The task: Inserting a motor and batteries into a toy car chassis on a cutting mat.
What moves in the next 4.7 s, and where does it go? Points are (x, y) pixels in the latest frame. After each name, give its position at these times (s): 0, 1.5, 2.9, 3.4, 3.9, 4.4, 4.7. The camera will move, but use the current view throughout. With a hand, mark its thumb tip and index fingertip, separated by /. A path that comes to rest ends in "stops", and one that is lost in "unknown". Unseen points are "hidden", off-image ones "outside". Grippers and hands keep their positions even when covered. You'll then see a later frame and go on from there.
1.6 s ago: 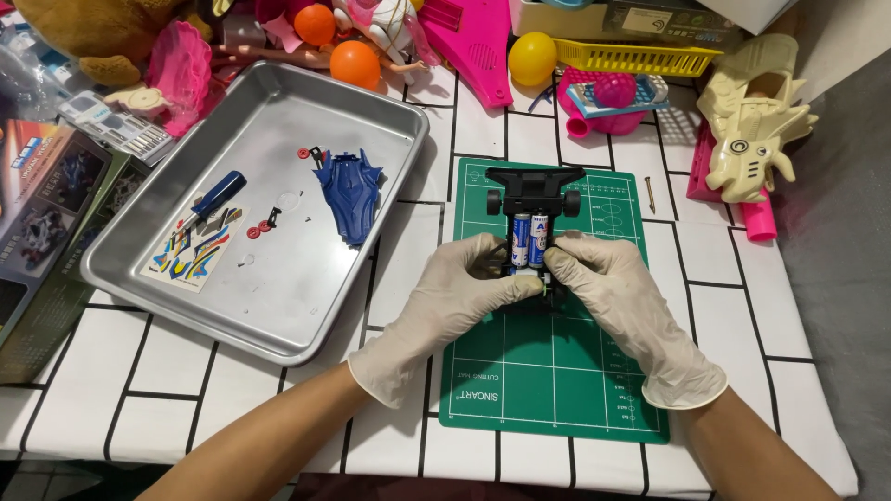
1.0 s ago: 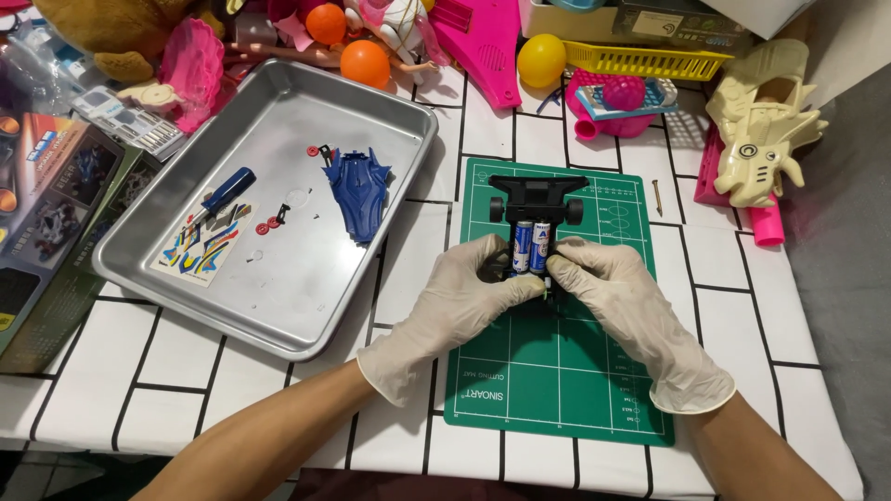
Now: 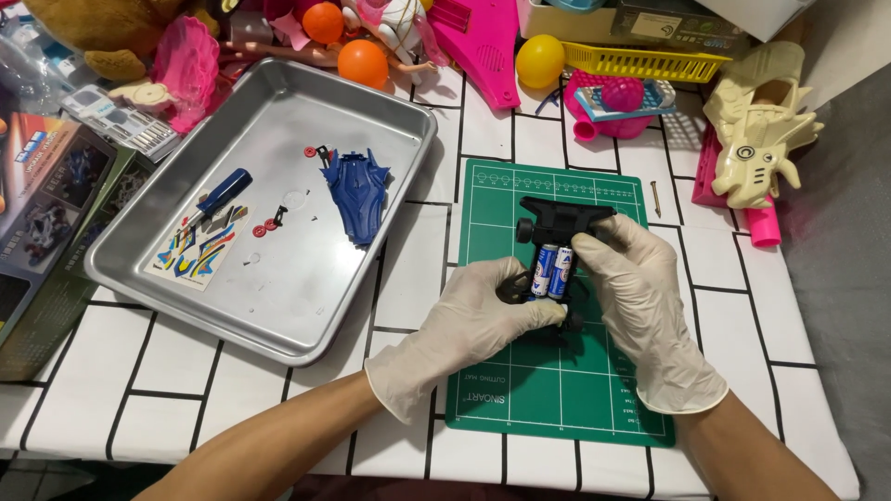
left hand: (574, 311)/(528, 310) (576, 313)/(535, 312) (577, 316)/(535, 312) (572, 317)/(534, 310) (579, 320)/(543, 312) (583, 307)/(546, 303) (558, 254)/(552, 264)
right hand: (570, 236)/(576, 225) (567, 229)/(569, 223) (529, 290)/(559, 203) (530, 290)/(558, 207) (543, 281)/(555, 224) (540, 272)/(551, 222) (530, 281)/(551, 195)

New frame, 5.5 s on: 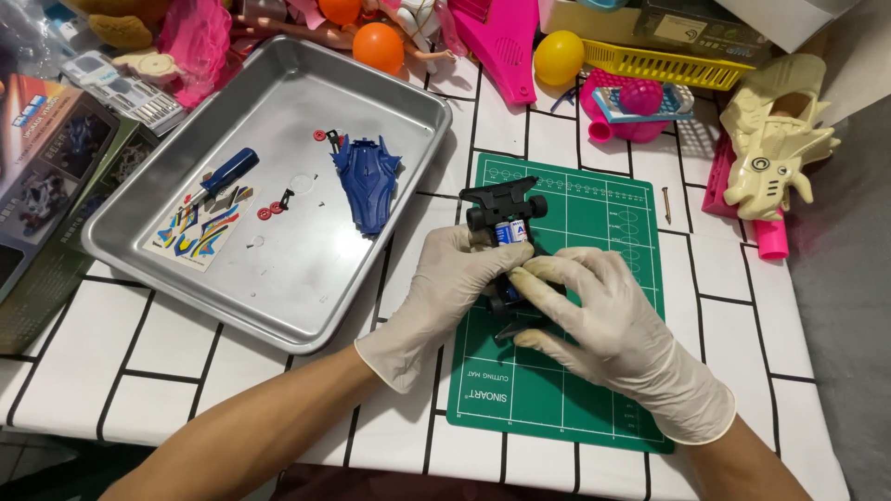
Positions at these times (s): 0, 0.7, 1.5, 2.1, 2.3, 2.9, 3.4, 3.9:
black toy car chassis with batteries: (512, 260) (514, 267) (513, 267) (510, 266) (516, 270) (514, 269) (532, 296) (533, 320)
small silver and blue motor: (514, 295) (517, 302) (516, 299) (514, 297) (519, 302) (530, 310) (565, 308) (603, 272)
left hand: (529, 246)/(526, 251) (534, 255)/(527, 254) (534, 251)/(524, 250) (534, 250)/(521, 249) (539, 263)/(525, 265) (536, 262)/(524, 266) (555, 305)/(526, 248) (567, 309)/(530, 195)
right hand: (512, 333)/(517, 276) (506, 336)/(515, 283) (514, 327)/(512, 282) (525, 310)/(524, 278) (527, 306)/(523, 280) (545, 308)/(532, 297) (572, 299)/(572, 307) (594, 269)/(617, 256)

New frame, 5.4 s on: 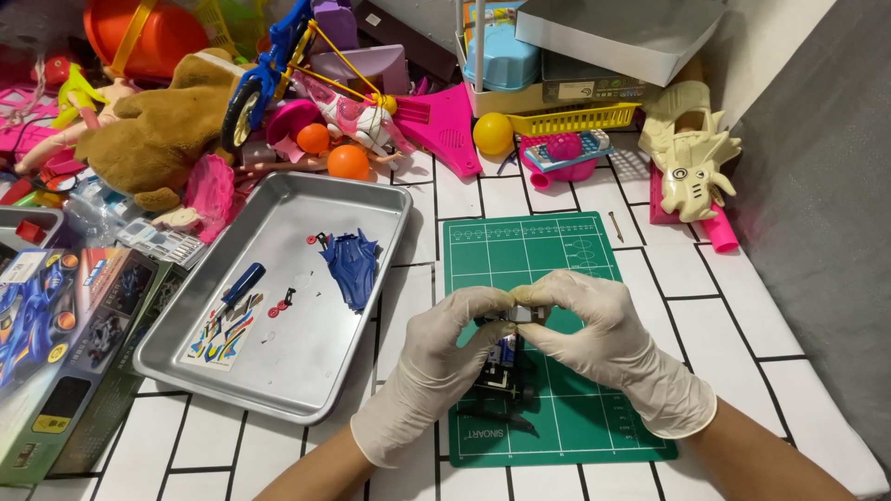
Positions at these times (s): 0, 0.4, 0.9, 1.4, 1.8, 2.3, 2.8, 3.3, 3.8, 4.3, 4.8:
small silver and blue motor: (521, 315) (518, 314) (517, 315) (519, 316) (519, 309) (519, 313) (522, 316) (522, 316) (516, 309) (508, 304) (503, 302)
left hand: (509, 321)/(504, 307) (505, 320)/(502, 306) (501, 319)/(503, 304) (507, 324)/(503, 309) (511, 327)/(503, 291) (505, 321)/(503, 300) (509, 326)/(507, 308) (503, 322)/(505, 303) (505, 322)/(500, 286) stops
right hand: (513, 323)/(514, 299) (513, 321)/(514, 298) (513, 322)/(513, 300) (512, 322)/(513, 299) (515, 317)/(523, 292) (511, 325)/(519, 295) (518, 321)/(519, 301) (518, 323)/(519, 297) (513, 327)/(519, 295) (511, 305)/(513, 300) (507, 303)/(511, 300)

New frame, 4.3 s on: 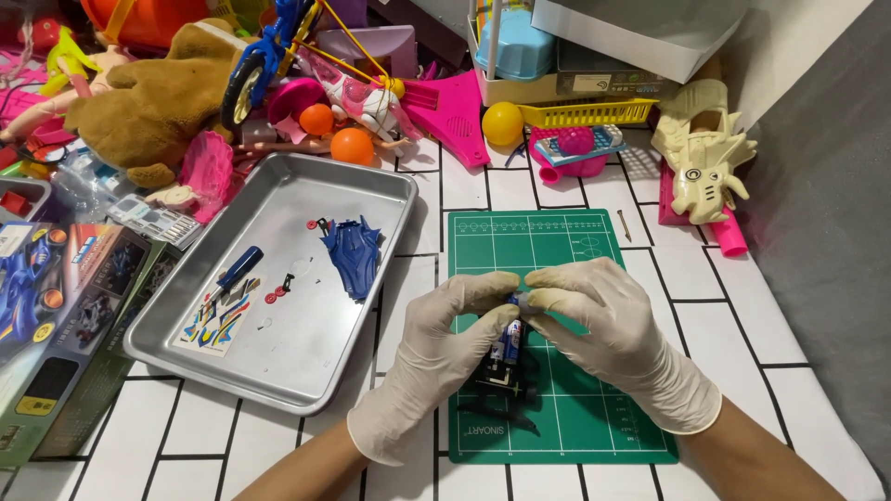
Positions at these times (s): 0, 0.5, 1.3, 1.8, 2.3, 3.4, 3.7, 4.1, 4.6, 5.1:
black toy car chassis with batteries: (505, 347) (505, 347) (505, 347) (504, 335) (510, 323) stops
small silver and blue motor: (521, 301) (516, 298) (512, 305) (507, 328) (512, 338) hidden hidden hidden hidden hidden
left hand: (516, 307)/(515, 277) (518, 308)/(515, 283) (484, 398)/(488, 307) (475, 406)/(495, 301) (500, 386)/(498, 291) (505, 334)/(502, 322) (514, 337)/(503, 321) (515, 338)/(500, 324) (513, 342)/(499, 323) (510, 348)/(495, 313)
right hand: (523, 302)/(527, 297) (519, 300)/(525, 297) (520, 309)/(517, 298) (517, 339)/(513, 332) (526, 343)/(513, 340) (522, 351)/(519, 350) stops

